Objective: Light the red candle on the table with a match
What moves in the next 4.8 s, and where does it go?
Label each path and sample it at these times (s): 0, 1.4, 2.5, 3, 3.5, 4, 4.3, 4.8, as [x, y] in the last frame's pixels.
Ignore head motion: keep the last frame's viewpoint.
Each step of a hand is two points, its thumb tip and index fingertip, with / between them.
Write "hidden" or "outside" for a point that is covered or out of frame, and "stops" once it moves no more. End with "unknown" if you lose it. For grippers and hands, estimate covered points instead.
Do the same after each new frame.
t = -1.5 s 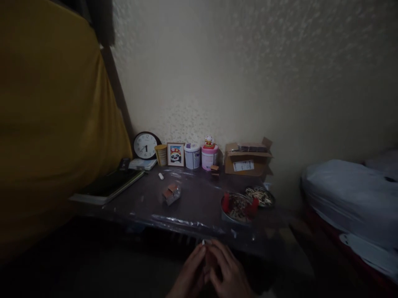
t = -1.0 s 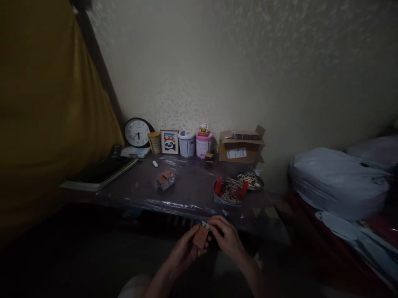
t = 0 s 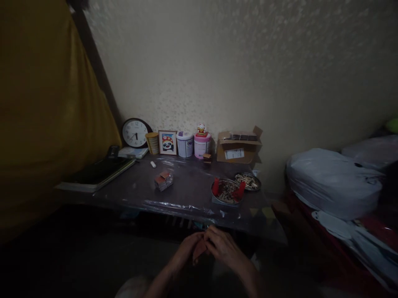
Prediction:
small brown matchbox: [200, 247] [202, 243] [196, 230] [196, 232] [196, 232] [201, 225] stops
left hand: [203, 233]/[210, 235] [203, 231]/[208, 230] [191, 223]/[197, 218] [192, 223]/[197, 220] [193, 222]/[196, 224] [200, 229]/[202, 219] stops
right hand: [208, 242]/[204, 246] [211, 234]/[206, 237] [200, 243]/[200, 221] [199, 244]/[199, 222] [197, 244]/[196, 226] [207, 228]/[207, 220] [216, 220]/[213, 219] [211, 224]/[208, 224]

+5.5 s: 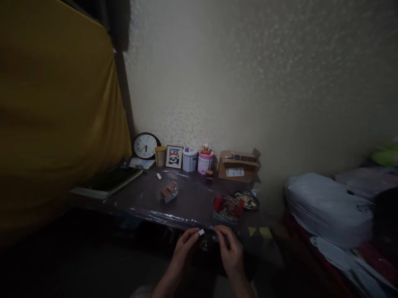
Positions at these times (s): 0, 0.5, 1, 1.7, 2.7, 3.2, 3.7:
small brown matchbox: [199, 234] [201, 236] [182, 241] [173, 248] stops
wooden matchstick: [212, 229] [212, 234] [231, 218] [235, 207] [226, 199] [223, 196] [222, 196]
left hand: [197, 233]/[199, 231] [199, 237]/[199, 233] [180, 242]/[182, 239] [172, 248]/[174, 247] [172, 247]/[173, 246] stops
right hand: [218, 233]/[214, 232] [219, 241]/[213, 236] [239, 223]/[236, 222] [241, 211]/[238, 210] [231, 201]/[230, 202] [228, 198]/[227, 198] [226, 198]/[225, 198]

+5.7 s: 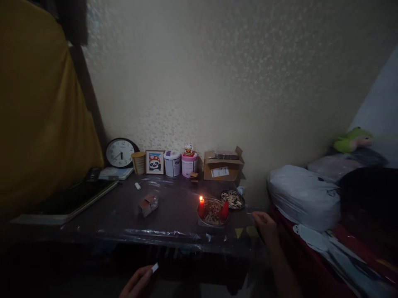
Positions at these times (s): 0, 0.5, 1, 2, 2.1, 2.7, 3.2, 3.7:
small brown matchbox: hidden hidden [168, 266] [187, 266] [187, 266] [184, 268] stops
wooden matchstick: [250, 214] [238, 198] hidden hidden hidden hidden hidden hidden
right hand: [252, 213]/[253, 215] [240, 196]/[241, 198] [213, 234]/[210, 244] [190, 272]/[187, 264] [189, 272]/[187, 264] [188, 276]/[184, 264] stops

